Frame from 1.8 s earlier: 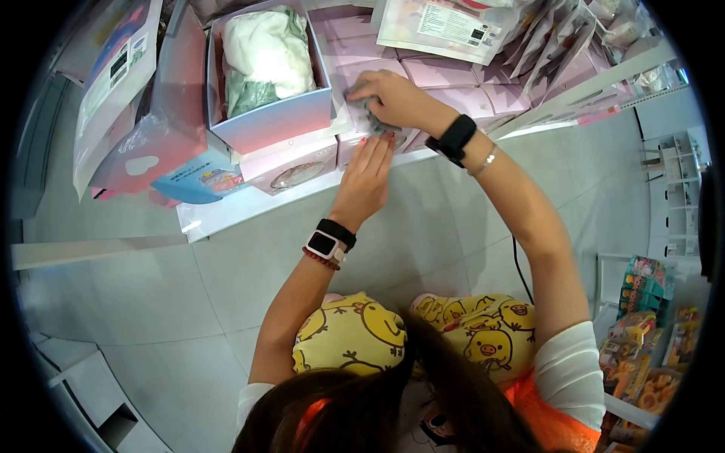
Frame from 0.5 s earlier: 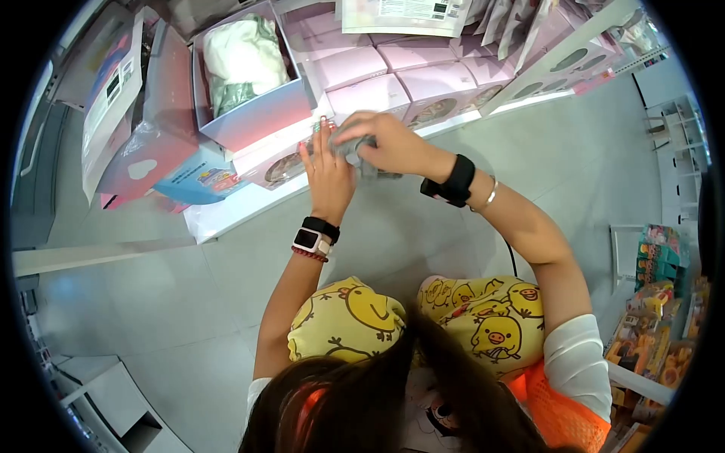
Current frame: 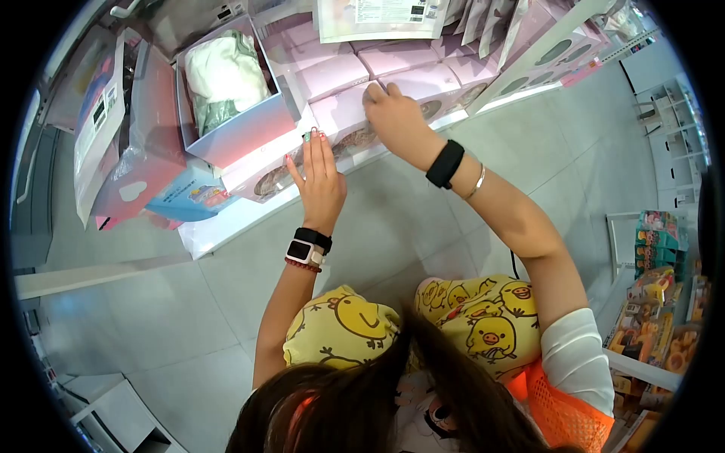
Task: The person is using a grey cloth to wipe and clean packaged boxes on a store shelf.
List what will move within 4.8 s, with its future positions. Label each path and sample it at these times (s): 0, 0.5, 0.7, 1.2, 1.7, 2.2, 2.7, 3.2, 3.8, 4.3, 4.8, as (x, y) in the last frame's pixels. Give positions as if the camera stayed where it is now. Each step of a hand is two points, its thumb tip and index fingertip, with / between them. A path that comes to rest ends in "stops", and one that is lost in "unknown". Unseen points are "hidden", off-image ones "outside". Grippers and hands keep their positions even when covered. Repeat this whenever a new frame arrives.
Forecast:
grey cloth: (377, 89) (350, 61) (374, 61) (335, 61) (365, 60) (412, 48) (396, 61) (405, 66) (390, 63) (390, 64) (386, 48)
left hand: (330, 167)/(321, 133) (341, 164)/(326, 128) (377, 139)/(344, 91) (376, 123)/(337, 82) stops
right hand: (384, 115)/(369, 98) (360, 78)/(342, 64) (378, 83)/(361, 63) (352, 71)/(335, 51) (367, 72)/(356, 60) (411, 62)/(405, 48) (386, 57)/(384, 54) (400, 59)/(387, 53) (395, 54)/(381, 43) (394, 50)/(381, 44) (368, 29)/(371, 17)

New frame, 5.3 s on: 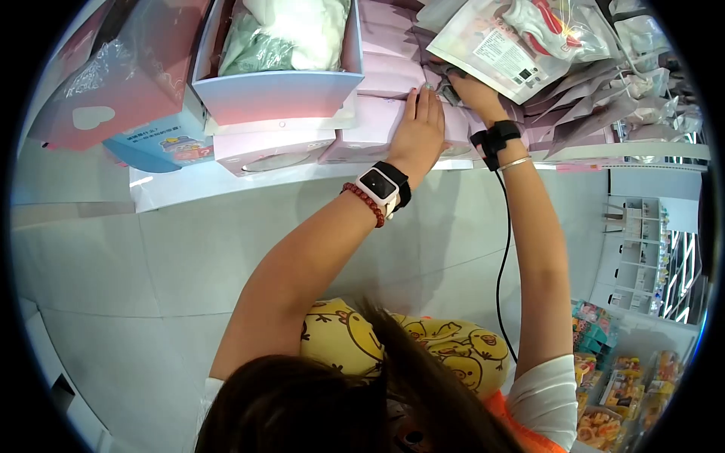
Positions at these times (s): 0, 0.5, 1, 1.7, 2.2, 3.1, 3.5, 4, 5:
grey cloth: (446, 86) (441, 79) (443, 71) (436, 50) (434, 49) (430, 51) (449, 86) (436, 68) (453, 90)
right hand: (450, 68)/(447, 62) (440, 52)/(441, 41) (446, 54)/(451, 43) (429, 29)/(438, 16) (439, 37)/(442, 28) (434, 42)/(431, 28) (444, 71)/(442, 53) (441, 58)/(431, 44) (458, 83)/(455, 64)

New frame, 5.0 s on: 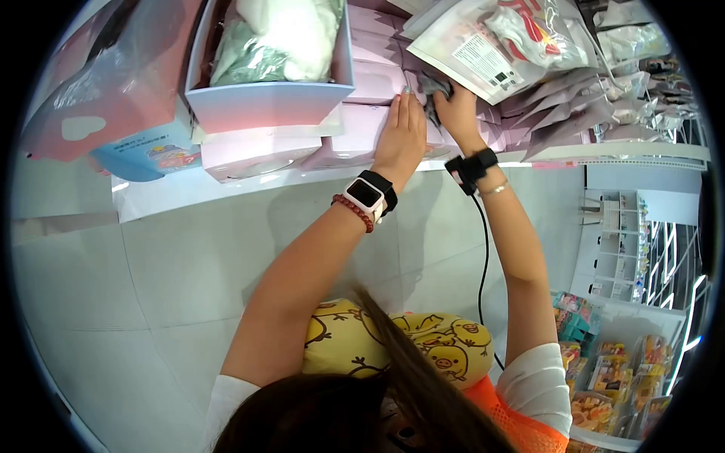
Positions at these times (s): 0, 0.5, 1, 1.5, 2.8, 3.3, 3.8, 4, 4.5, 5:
grey cloth: (434, 93) (451, 110) (450, 119) (413, 106) (450, 153) (449, 234) (459, 171) (438, 146) (424, 212) (435, 211)
left hand: (428, 146)/(415, 99) (432, 142)/(417, 100) (424, 141)/(412, 102) (418, 142)/(406, 108) (413, 140)/(410, 100) (421, 199)/(426, 185) (400, 174)/(419, 148) (395, 165)/(416, 137) stops
right hand: (439, 87)/(437, 68) (455, 104)/(449, 87) (458, 116)/(457, 96) (422, 106)/(420, 87) (463, 147)/(464, 132) (454, 225)/(450, 219) (469, 162)/(479, 156) (443, 151)/(450, 134) (426, 203)/(417, 195) (434, 209)/(437, 201)

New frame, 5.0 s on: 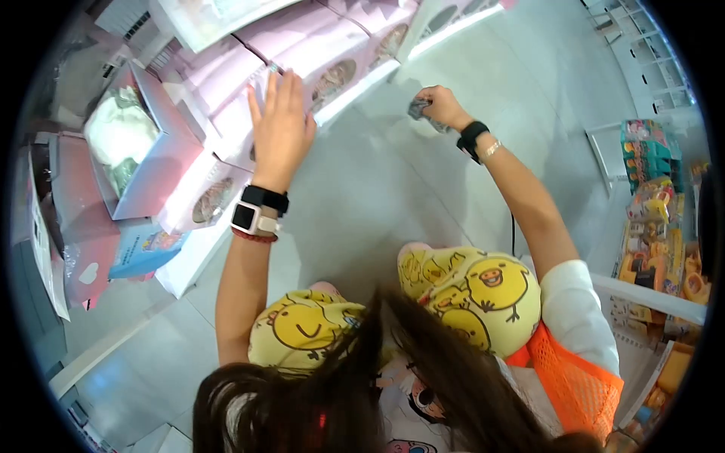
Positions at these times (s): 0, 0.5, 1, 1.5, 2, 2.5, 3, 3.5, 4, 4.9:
grey cloth: (424, 112) (293, 68) (428, 115) (350, 33) (395, 154) (317, 36) (378, 45) (362, 123) (404, 2) (376, 48)
left hand: (307, 109)/(299, 73) (305, 114)/(300, 76) (303, 110)/(297, 73) (298, 114)/(296, 77) (299, 114)/(296, 74) (297, 116)/(304, 72) (302, 118)/(304, 72) (307, 121)/(306, 71) (353, 135)/(372, 93) (333, 92)/(338, 47)
right hand: (420, 111)/(419, 101) (304, 63)/(285, 51) (435, 116)/(422, 111) (335, 43)/(322, 29) (385, 134)/(369, 132) (331, 49)/(308, 41) (392, 42)/(374, 21) (365, 111)/(356, 94) (406, 13)/(405, 7) (376, 56)/(382, 28)

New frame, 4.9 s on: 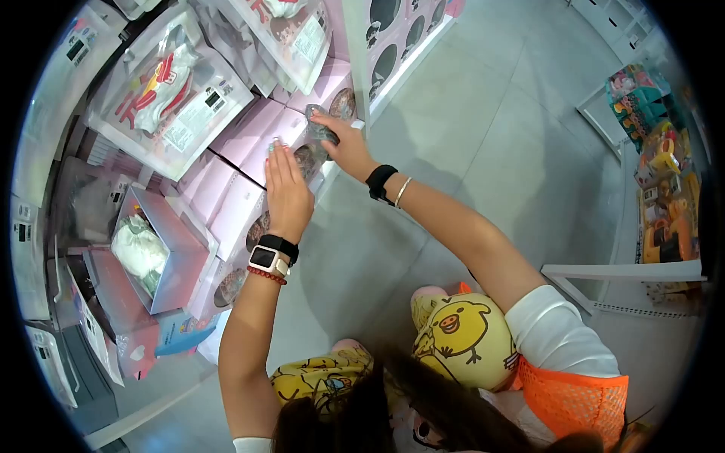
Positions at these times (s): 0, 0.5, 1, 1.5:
grey cloth: (321, 130) (303, 154) (387, 191) (441, 188)
left hand: (298, 182)/(285, 144) (299, 180)/(282, 145) (351, 186)/(367, 147) (386, 250)/(405, 226)
right hand: (324, 137)/(317, 111) (304, 171)/(292, 145) (386, 177)/(366, 163) (454, 180)/(445, 177)

